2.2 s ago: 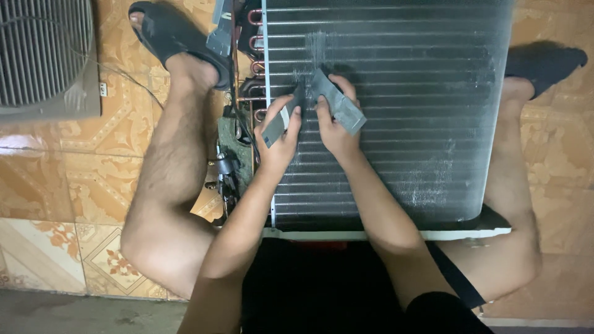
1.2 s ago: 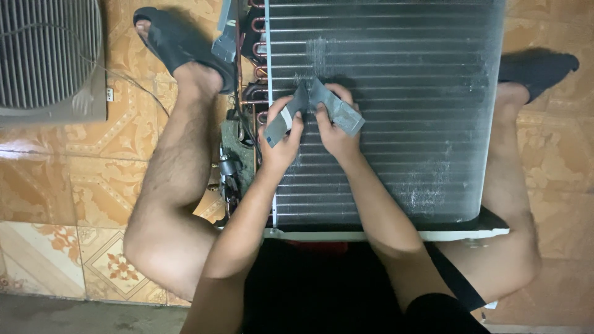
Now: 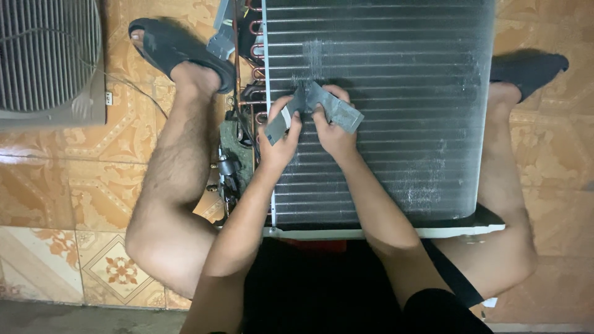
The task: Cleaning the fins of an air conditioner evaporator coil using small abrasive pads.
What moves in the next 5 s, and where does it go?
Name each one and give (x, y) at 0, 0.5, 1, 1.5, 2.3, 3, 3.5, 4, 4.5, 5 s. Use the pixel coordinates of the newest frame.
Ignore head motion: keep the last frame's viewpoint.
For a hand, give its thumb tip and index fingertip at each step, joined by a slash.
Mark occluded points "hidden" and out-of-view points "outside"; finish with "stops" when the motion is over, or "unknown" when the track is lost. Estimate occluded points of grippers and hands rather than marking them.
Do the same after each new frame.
gray pad with white stripe and blue mark: (285, 116) (289, 117) (285, 112) (285, 112) (284, 106) (283, 101) (285, 103) (285, 102) (284, 102) (241, 143)
creased plain gray pad: (334, 108) (335, 106) (337, 100) (336, 105) (352, 96) (347, 94) (341, 96) (339, 96) (337, 95) (347, 98)
left hand: (296, 114)/(295, 97) (298, 117)/(297, 101) (298, 107)/(295, 89) (296, 108)/(295, 91) (295, 107)/(288, 89) (293, 101)/(289, 85) (298, 102)/(294, 85) (296, 100)/(294, 84) (296, 101)/(292, 84) (256, 140)/(247, 124)
right hand: (319, 106)/(323, 88) (314, 102)/(319, 88) (318, 101)/(325, 80) (314, 107)/(327, 79) (329, 98)/(342, 71) (326, 96)/(339, 69) (321, 96)/(333, 71) (320, 96)/(329, 73) (317, 96)/(325, 76) (327, 99)/(336, 74)

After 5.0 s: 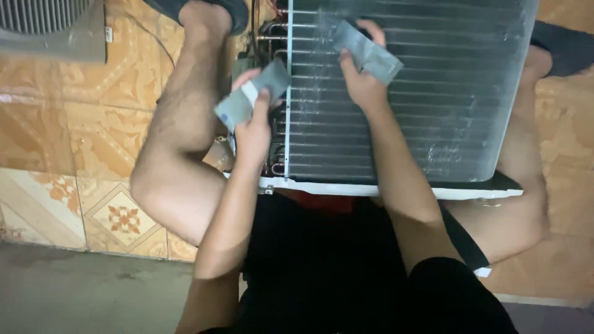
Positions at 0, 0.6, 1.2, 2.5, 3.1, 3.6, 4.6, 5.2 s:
gray pad with white stripe and blue mark: (251, 94) (262, 117) (268, 117) (258, 113) (265, 114) (258, 115) (265, 118) (267, 118)
creased plain gray pad: (368, 53) (353, 84) (329, 104) (330, 105) (326, 109) (337, 105) (344, 92) (342, 124)
left hand: (267, 92)/(258, 73) (273, 117)/(270, 103) (277, 115)/(277, 104) (271, 115)/(269, 104) (277, 114)/(280, 103) (270, 115)/(267, 106) (275, 120)/(275, 108) (281, 119)/(281, 106)
right hand: (347, 53)/(360, 24) (331, 83)/(338, 60) (309, 107)/(312, 89) (312, 109)/(314, 94) (307, 109)/(308, 97) (316, 105)/(320, 91) (320, 94)/(331, 72) (311, 128)/(309, 110)

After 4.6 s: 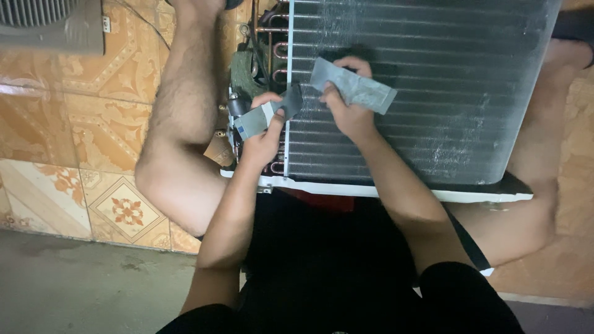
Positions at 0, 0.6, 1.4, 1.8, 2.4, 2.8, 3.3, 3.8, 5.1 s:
gray pad with white stripe and blue mark: (268, 113) (271, 113) (303, 110) (326, 76) (327, 72) (325, 72) (328, 72) (329, 76) (317, 81)
creased plain gray pad: (353, 86) (350, 123) (432, 63) (410, 53) (400, 57) (400, 56) (397, 54) (392, 60) (400, 56)
left hand: (279, 114)/(279, 102) (285, 114)/(285, 101) (319, 109)/(330, 96) (338, 70)/(342, 56) (338, 71)/(343, 55) (337, 69)/(342, 55) (340, 69)/(343, 53) (341, 73)/(346, 59) (330, 78)/(333, 60)
right hand: (328, 87)/(339, 64) (317, 127)/(315, 108) (403, 63)/(422, 35) (385, 50)/(403, 24) (372, 53)/(391, 26) (373, 51)/(390, 26) (373, 52)/(384, 31) (365, 60)/(375, 32) (404, 47)/(382, 36)

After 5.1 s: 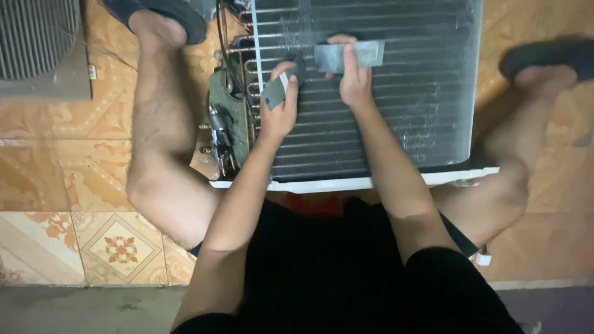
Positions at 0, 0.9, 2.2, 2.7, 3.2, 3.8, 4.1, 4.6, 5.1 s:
gray pad with white stripe and blue mark: (282, 85) (281, 83) (290, 80) (292, 80) (292, 78) (291, 77) (293, 76) (289, 79) (293, 86)
creased plain gray pad: (349, 56) (352, 58) (353, 61) (348, 62) (349, 60) (348, 59) (346, 59) (359, 55) (423, 106)
left hand: (292, 81)/(293, 66) (292, 80)/(294, 66) (302, 73)/(302, 60) (303, 75)/(304, 61) (302, 73)/(305, 59) (302, 71)/(303, 57) (303, 71)/(306, 58) (299, 76)/(304, 63) (310, 87)/(294, 73)
right hand: (350, 47)/(331, 42) (345, 51)/(340, 38) (339, 65)/(348, 34) (333, 65)/(343, 36) (334, 64)/(343, 36) (332, 64)/(336, 40) (327, 62)/(332, 37) (345, 58)/(347, 32) (411, 102)/(411, 78)

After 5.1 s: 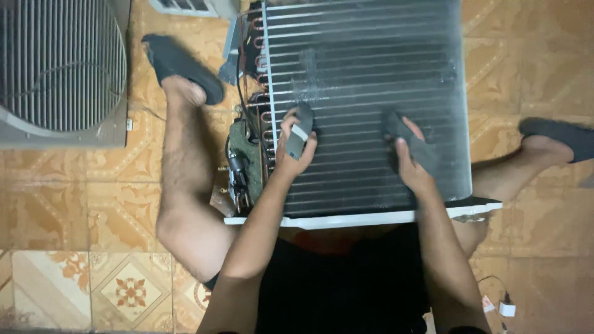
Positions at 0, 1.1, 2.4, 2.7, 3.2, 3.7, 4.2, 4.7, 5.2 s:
gray pad with white stripe and blue mark: (299, 132) (307, 138) (317, 135) stops
creased plain gray pad: (411, 142) (431, 174) (398, 203) (404, 210) (406, 213) (402, 206) (406, 196) (422, 207) (420, 199)
air conditioner unit with finned coil: (351, 109) (351, 109) (349, 109) (356, 120) (356, 128) (361, 116) stops
left hand: (314, 131)/(299, 121) (318, 141)/(319, 118) (308, 205)/(308, 183) (310, 207)/(310, 185) (303, 207)/(304, 188) (306, 195)/(299, 177) (339, 192)/(333, 178) (283, 136)/(282, 122) (303, 143)/(321, 134)
right hand: (401, 139)/(398, 120) (430, 166)/(432, 142) (398, 198)/(397, 179) (403, 201)/(401, 184) (402, 203)/(398, 185) (399, 200)/(400, 181) (403, 191)/(404, 176) (416, 201)/(421, 187) (412, 193)/(416, 178)

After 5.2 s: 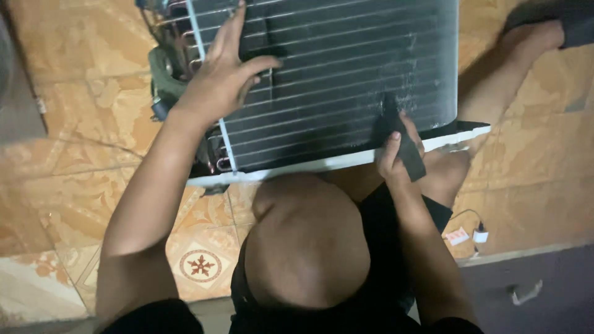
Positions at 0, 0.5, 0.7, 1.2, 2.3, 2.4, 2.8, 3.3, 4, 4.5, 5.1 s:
gray pad with white stripe and blue mark: (270, 60) (246, 55) (250, 71) (231, 105) (212, 56) (201, 50) (201, 51) (205, 49) (207, 46) (206, 45) (204, 53)
creased plain gray pad: (404, 141) (430, 135) (441, 119) (360, 70) (317, 32) (321, 36) (311, 37) (312, 34) (287, 65) (286, 63) (282, 66)
left hand: (253, 80)/(274, 65) (259, 60)/(245, 54) (255, 62)/(255, 46) (248, 100)/(249, 74) (228, 54)/(208, 36) (214, 48)/(189, 30) (215, 53)/(195, 27) (213, 50)/(202, 29) (215, 42)/(211, 26) (212, 39)/(207, 24) (209, 54)/(205, 37)
right hand: (394, 134)/(400, 114) (419, 124)/(424, 103) (433, 105)/(443, 80) (338, 71)/(343, 39) (301, 45)/(307, 6) (304, 50)/(316, 5) (291, 49)/(302, 7) (288, 50)/(304, 3) (267, 85)/(274, 46) (266, 83)/(270, 47) (263, 86)/(268, 50)

